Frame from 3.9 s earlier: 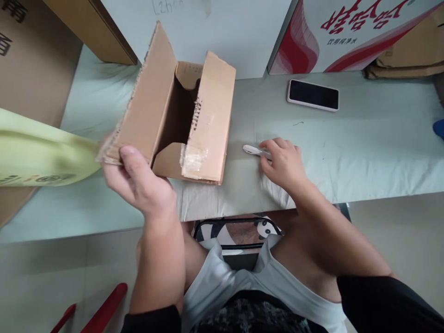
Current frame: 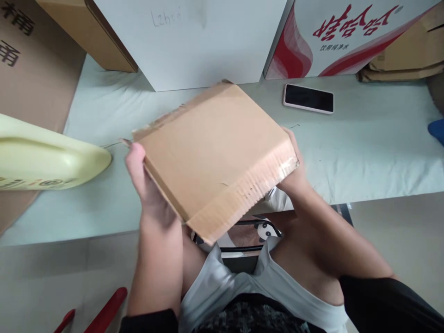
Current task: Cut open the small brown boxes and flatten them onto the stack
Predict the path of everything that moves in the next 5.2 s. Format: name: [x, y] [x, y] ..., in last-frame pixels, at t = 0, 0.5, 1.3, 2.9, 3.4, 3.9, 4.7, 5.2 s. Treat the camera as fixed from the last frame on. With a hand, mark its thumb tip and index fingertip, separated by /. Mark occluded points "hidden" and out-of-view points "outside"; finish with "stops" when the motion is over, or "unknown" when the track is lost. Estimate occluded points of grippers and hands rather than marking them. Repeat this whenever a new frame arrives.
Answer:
small brown cardboard box: [212, 159] [205, 157] [203, 151] [175, 168] [179, 125] [196, 65] [402, 27] outside
left hand: [134, 136]/[170, 135] [112, 139]/[147, 142] unknown
right hand: [254, 165]/[267, 132] [277, 146]/[290, 122] [221, 206]/[227, 210] [267, 138]/[265, 133] [270, 149]/[259, 153] [332, 132]/[293, 133] unknown

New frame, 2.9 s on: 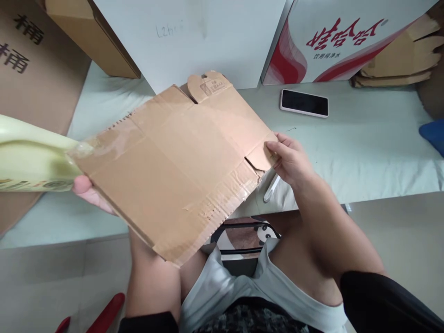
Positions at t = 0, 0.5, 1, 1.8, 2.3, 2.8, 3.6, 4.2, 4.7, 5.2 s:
small brown cardboard box: [179, 166] [185, 128] hidden [421, 31] [442, 28] [435, 62] stops
left hand: [76, 162]/[118, 135] [84, 167]/[77, 117] [47, 159]/[98, 130] unknown
right hand: [265, 140]/[262, 136] [267, 150]/[257, 155] [324, 134]/[288, 135] unknown

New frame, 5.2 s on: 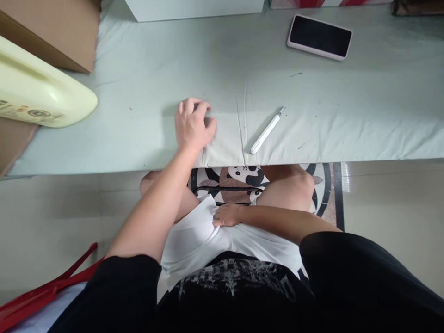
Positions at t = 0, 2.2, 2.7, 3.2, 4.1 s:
small brown cardboard box: [54, 32] hidden [214, 43] [179, 68] [188, 86]

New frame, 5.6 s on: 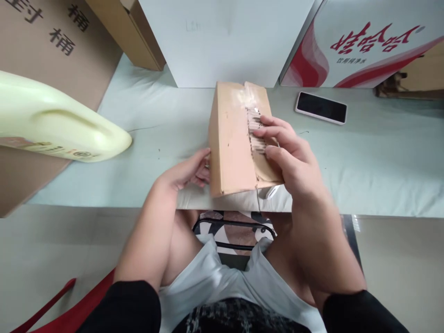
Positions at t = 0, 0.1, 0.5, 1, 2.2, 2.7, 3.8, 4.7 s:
small brown cardboard box: [243, 139] [239, 146] [231, 155] [234, 156] [253, 174] [250, 176] stops
white utility knife: [273, 191] hidden hidden hidden [347, 127] [307, 164] [307, 166] [308, 170]
right hand: [261, 149]/[248, 141] [256, 153]/[242, 149] [248, 166]/[237, 160] [268, 169]/[271, 173] [328, 106]/[321, 114] [256, 142]/[255, 140] [255, 145]/[256, 144] [256, 148]/[255, 154]

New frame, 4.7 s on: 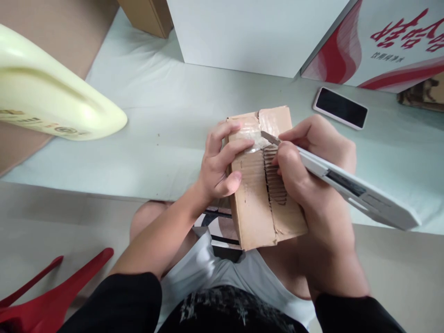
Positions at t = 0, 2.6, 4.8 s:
small brown cardboard box: [266, 179] [265, 175] [253, 106]
white utility knife: [343, 182] [322, 125] hidden
left hand: [238, 183]/[253, 144] [234, 169]/[248, 137] [226, 152]/[223, 128]
right hand: [283, 149]/[282, 156] [296, 138]/[305, 131] [285, 148]/[310, 128]

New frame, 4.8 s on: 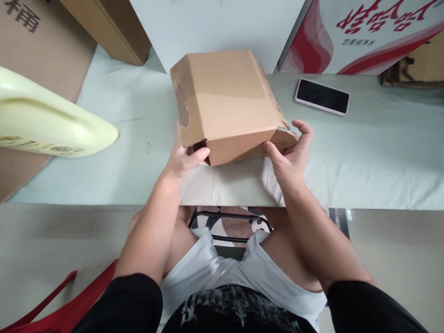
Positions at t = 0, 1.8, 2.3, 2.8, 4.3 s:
small brown cardboard box: [229, 106] [229, 174] [234, 174] [240, 175] [246, 103]
right hand: [266, 142]/[288, 120] [277, 153]/[276, 133] unknown

